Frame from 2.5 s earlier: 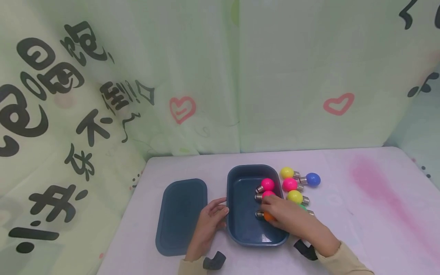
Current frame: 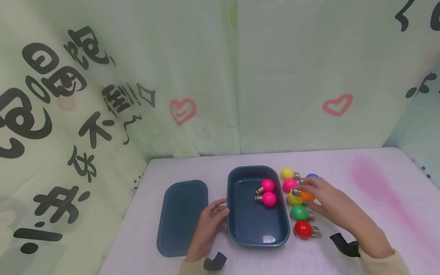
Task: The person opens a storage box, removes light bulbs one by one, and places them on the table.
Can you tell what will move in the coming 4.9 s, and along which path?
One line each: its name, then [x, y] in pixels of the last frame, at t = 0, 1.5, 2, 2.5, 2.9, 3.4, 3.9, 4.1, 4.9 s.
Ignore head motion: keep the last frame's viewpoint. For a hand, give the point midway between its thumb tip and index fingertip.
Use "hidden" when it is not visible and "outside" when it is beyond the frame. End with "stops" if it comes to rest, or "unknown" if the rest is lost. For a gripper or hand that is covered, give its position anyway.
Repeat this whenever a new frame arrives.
orange light bulb: [306, 196] [316, 196] stops
right hand: [305, 198] [317, 199] [312, 195] [296, 194] [286, 193] [278, 195] [270, 199] [270, 200] [269, 203]

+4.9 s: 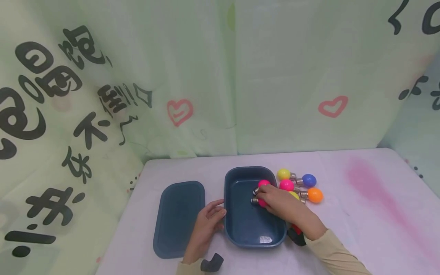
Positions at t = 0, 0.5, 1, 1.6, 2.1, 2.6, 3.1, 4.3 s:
pink light bulb: [262, 202] [262, 201] [267, 196] [281, 196] [293, 197] [307, 200] [317, 204] [318, 210]
right hand: [266, 204] [266, 203] [271, 199] [284, 199] [294, 201] [307, 205] [316, 209] [319, 215]

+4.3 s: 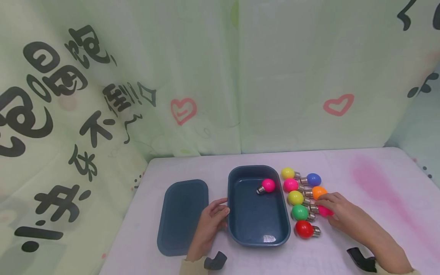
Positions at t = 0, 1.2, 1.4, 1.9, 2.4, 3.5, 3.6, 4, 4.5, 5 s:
pink light bulb: [267, 186] [267, 186] [267, 186] [267, 186] [267, 186] [266, 194] [266, 194] [266, 191] [277, 189] [298, 194]
right hand: [323, 215] [299, 198] [293, 195] [282, 190] [271, 188] [269, 193] [269, 193] [268, 191] [279, 191] [298, 196]

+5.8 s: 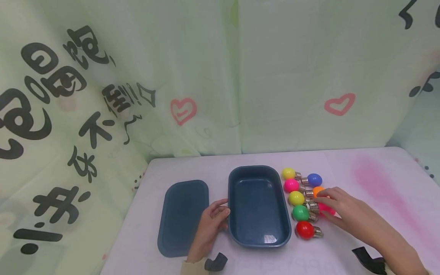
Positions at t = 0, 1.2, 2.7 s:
pink light bulb: [322, 207] [329, 221] [328, 225]
right hand: [321, 211] [326, 226] [326, 229]

